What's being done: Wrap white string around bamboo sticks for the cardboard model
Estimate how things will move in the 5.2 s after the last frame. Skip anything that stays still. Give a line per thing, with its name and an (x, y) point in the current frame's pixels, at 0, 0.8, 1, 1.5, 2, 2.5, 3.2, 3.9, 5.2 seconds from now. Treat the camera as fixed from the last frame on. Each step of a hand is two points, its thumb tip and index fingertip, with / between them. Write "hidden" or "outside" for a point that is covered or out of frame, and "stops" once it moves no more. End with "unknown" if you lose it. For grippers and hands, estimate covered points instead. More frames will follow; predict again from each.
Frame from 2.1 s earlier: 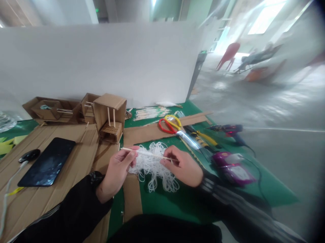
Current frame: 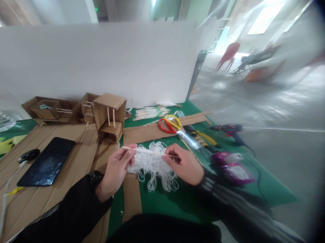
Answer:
bamboo stick wrapped in white string: (149, 152) (148, 151) (149, 151) (146, 149) (145, 147) (146, 145) (146, 146) (146, 147) (147, 149)
left hand: (133, 150)/(136, 146) (132, 149)/(134, 146) (131, 148)/(134, 144) (128, 145)/(131, 142) (126, 144)/(128, 140) stops

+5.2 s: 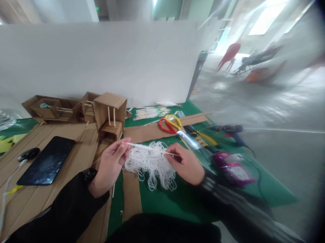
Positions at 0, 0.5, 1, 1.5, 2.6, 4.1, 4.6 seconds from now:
bamboo stick wrapped in white string: (148, 148) (147, 151) (147, 158) (147, 158) (152, 156) (152, 159) (149, 151)
left hand: (126, 144)/(129, 139) (128, 143)/(132, 141) (135, 154)/(138, 153) (136, 155)/(139, 155) (133, 148)/(135, 152) (133, 151)/(136, 151) (130, 146)/(134, 144)
right hand: (165, 154)/(167, 155) (165, 158)/(164, 164) (159, 164)/(159, 161) (160, 164)/(160, 164) (219, 160)/(224, 158) (249, 168)/(246, 156) (159, 155)/(160, 160)

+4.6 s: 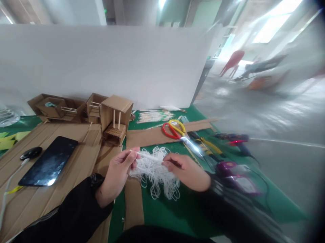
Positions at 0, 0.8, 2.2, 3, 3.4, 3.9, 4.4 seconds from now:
left hand: (135, 152)/(138, 150) (130, 148)/(133, 146) (132, 151)/(135, 147) (134, 152)/(137, 148) stops

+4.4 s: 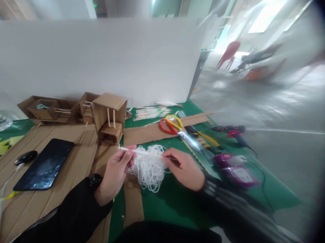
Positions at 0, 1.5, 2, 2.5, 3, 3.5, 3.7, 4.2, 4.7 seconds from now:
bamboo stick wrapped in white string: (146, 154) (147, 149) (145, 149) (143, 158) (142, 153) (145, 150) (147, 147) stops
tangled bundle of white string: (150, 168) (150, 168) (150, 164) (150, 170) (150, 169) (148, 176) (150, 177) (152, 183) (155, 184)
left hand: (132, 150)/(135, 147) (143, 163)/(138, 156) (144, 168)/(144, 167) (142, 175)/(146, 175) (145, 169)/(146, 168) (145, 174)/(146, 179) (146, 177)/(152, 165) (148, 183)/(152, 167) (154, 177)/(153, 164)
right hand: (164, 157)/(163, 160) (168, 154)/(167, 161) (164, 159)/(164, 163) (154, 172)/(152, 164) (154, 165)/(157, 167) (157, 161)/(159, 164) (159, 158)/(160, 161) (159, 159)/(162, 166) (159, 159)/(159, 168)

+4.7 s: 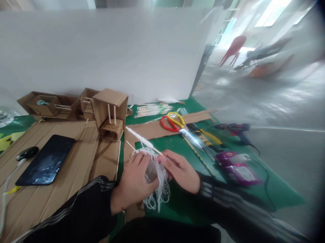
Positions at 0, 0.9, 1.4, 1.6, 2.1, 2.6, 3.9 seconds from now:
bamboo stick wrapped in white string: (147, 142) (170, 140) (156, 152) (158, 154) (158, 157) (160, 154) (166, 148)
tangled bundle of white string: (157, 182) (162, 176) (161, 187) (160, 184) (161, 182) (159, 175) (159, 179)
left hand: (155, 175)/(154, 162) (162, 184)/(163, 171) (157, 180)/(159, 175) (159, 177)/(156, 176) (155, 175)/(155, 176) (150, 176)/(147, 175) (158, 166)/(157, 169)
right hand: (161, 156)/(160, 166) (183, 160)/(178, 160) (163, 166)/(166, 167) (162, 173)/(168, 166) (166, 169)/(168, 173) (169, 167)/(170, 171) (177, 170)/(172, 172)

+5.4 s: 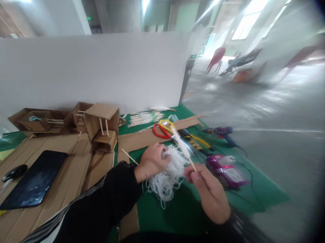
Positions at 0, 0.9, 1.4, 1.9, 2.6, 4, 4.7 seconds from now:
bamboo stick wrapped in white string: (183, 148) (169, 143) (162, 145) (163, 145) (161, 146) (161, 147) (158, 148)
tangled bundle of white string: (168, 174) (154, 180) (153, 181) (152, 183) (153, 188) stops
left hand: (168, 156)/(167, 152) (154, 163)/(147, 162) (152, 160)/(148, 162) (150, 159)/(150, 160) (152, 169)/(155, 167) (146, 173)/(154, 159) (151, 166)/(152, 162)
right hand: (193, 172)/(186, 174) (160, 164)/(165, 162) (158, 163)/(161, 168) (159, 162)/(164, 170) (157, 164)/(163, 171) (157, 163)/(162, 171) (156, 167)/(161, 170)

